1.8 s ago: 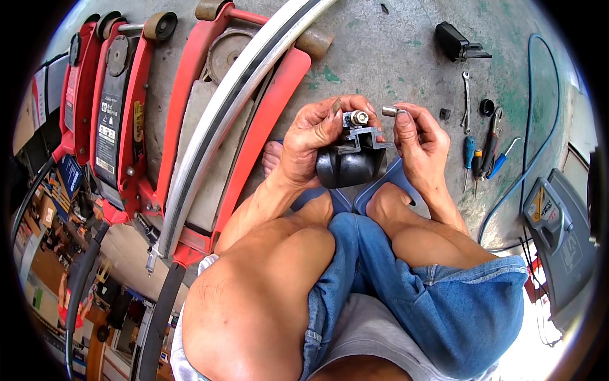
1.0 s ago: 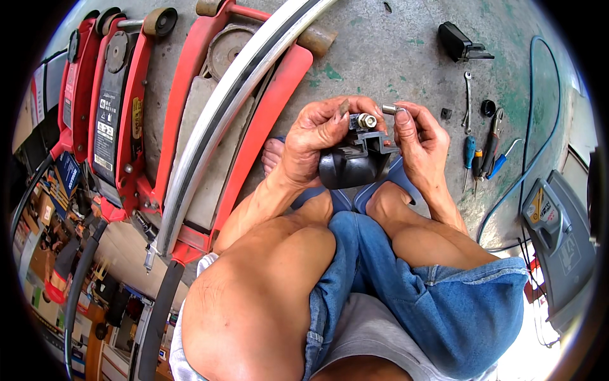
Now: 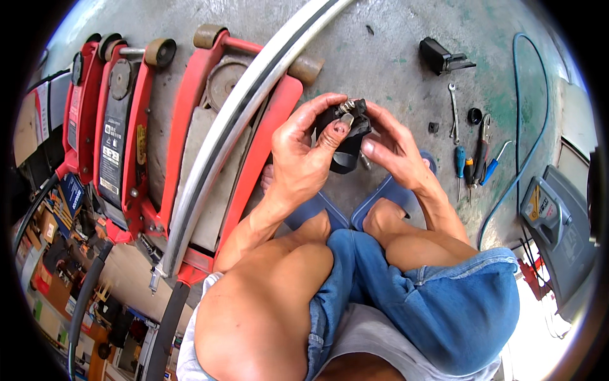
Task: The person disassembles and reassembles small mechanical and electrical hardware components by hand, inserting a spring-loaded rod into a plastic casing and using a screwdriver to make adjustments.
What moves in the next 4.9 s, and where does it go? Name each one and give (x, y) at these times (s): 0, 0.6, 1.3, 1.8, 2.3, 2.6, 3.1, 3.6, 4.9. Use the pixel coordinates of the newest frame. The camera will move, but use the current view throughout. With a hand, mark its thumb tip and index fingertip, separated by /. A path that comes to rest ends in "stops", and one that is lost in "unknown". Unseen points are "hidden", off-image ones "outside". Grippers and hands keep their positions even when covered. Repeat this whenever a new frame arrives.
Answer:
black plastic mounting foot with bolt: (346, 136) hidden outside outside outside outside outside outside outside

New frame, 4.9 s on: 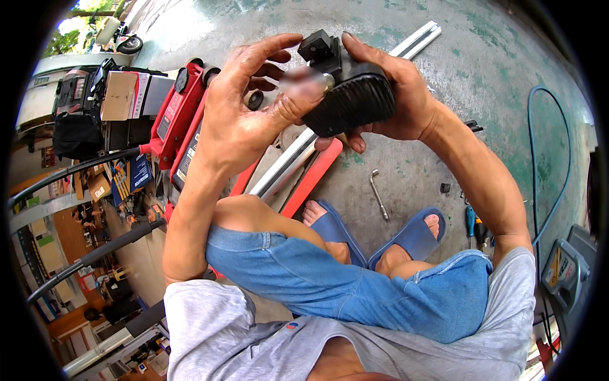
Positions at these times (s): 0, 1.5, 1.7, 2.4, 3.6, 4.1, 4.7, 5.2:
black plastic mounting foot with bolt: (344, 89) (349, 93) (357, 65) (380, 13) (392, 123) (395, 114) (396, 121) (392, 156)
long silver bar with black stripe: (299, 151) (299, 151) (299, 151) (299, 151) (299, 151) (299, 151) (299, 151) (307, 140)
left hand: (322, 98)/(296, 43) (321, 91)/(305, 53) (333, 67)/(299, 41) outside/(361, 5) (394, 138)/(393, 114) (395, 129)/(398, 104) (401, 135)/(388, 104) (329, 151)/(319, 113)
right hand: (352, 32)/(297, 80) (338, 46)/(307, 96) (365, 18)/(317, 60) (397, 3)/outside (424, 185)/(429, 182) (404, 185)/(408, 177) (414, 138)/(400, 123) (410, 162)/(401, 143)

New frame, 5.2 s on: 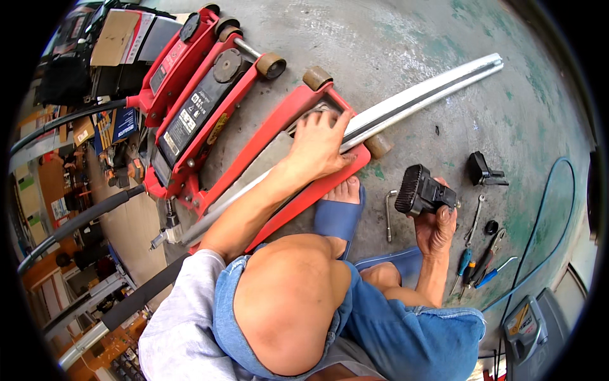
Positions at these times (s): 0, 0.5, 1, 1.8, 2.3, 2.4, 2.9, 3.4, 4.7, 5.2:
black plastic mounting foot with bolt: (424, 192) (414, 210) (418, 213) (454, 206) (476, 217) (479, 230) outside hidden hidden (518, 328)
long silver bar with black stripe: (335, 141) (309, 131) (238, 51) (299, 52) stops
left hand: (355, 158)/(357, 112) (342, 134)/(341, 100) (265, 52)/(262, 29) (343, 119)/(348, 103) (336, 117)/(341, 106) (338, 114)/(341, 105) (346, 105)/(349, 91) (345, 110)/(351, 96) (346, 134)/(351, 120) (303, 130)/(304, 120)
right hand: (445, 212)/(435, 178) (426, 224)/(424, 196) (431, 223)/(429, 200) (466, 217)/(463, 200) (475, 223)/(483, 214) (474, 234)/(489, 228) outside unknown

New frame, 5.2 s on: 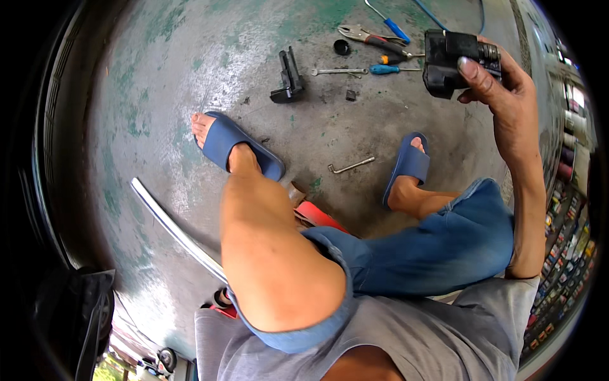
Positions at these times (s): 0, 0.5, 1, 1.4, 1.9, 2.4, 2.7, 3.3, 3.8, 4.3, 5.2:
black plastic mounting foot with bolt: (457, 63) (530, 248) (562, 270) (558, 215) (447, 131) (460, 143) (467, 143) (472, 141) stops
left hand: (293, 232)/(285, 230) (238, 207)/(229, 204) unknown
right hand: (467, 64)/(465, 43) (572, 275)/(577, 215) (561, 294)/(577, 243) (555, 251)/(565, 187) (498, 169)/(489, 105) (506, 169)/(518, 139) (511, 170)/(528, 135) (522, 181)/(545, 142) (526, 185)/(549, 149) (528, 196)/(560, 164) (522, 181)/(551, 156)

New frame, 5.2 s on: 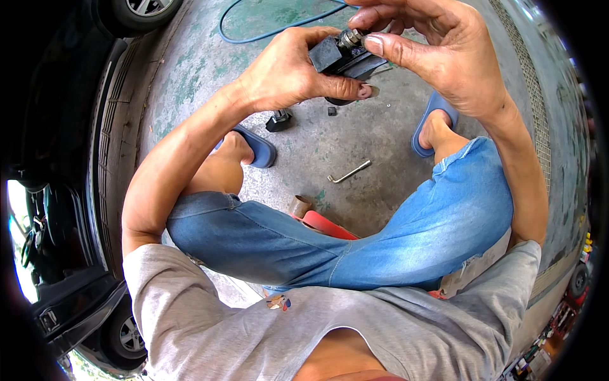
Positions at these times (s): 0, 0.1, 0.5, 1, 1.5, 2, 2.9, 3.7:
left hand: (361, 97)/(355, 57) (363, 98)/(355, 57) (367, 98)/(357, 59) (369, 95)/(358, 61) (367, 96)/(353, 65) (367, 95)/(350, 61) (361, 91)/(343, 49) (362, 95)/(338, 41)

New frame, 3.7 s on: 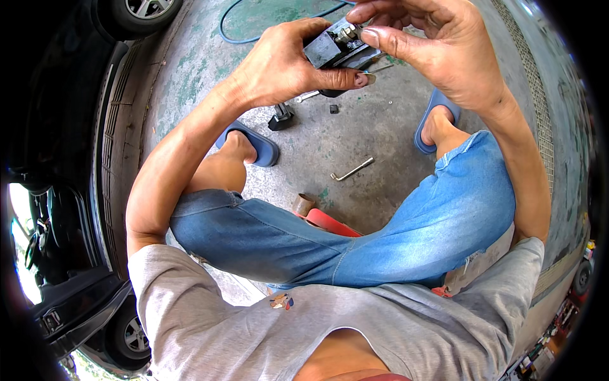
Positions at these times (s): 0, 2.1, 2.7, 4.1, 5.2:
black plastic mounting foot with bolt: (340, 52) (324, 38) (326, 36) (324, 38) (302, 36)
left hand: (361, 91)/(336, 38) (355, 68)/(347, 1) (351, 64)/(323, 28) (339, 68)/(314, 33) (333, 64)/outside
right hand: (366, 34)/outside (365, 37)/outside (369, 24)/outside (366, 28)/outside (379, 57)/outside

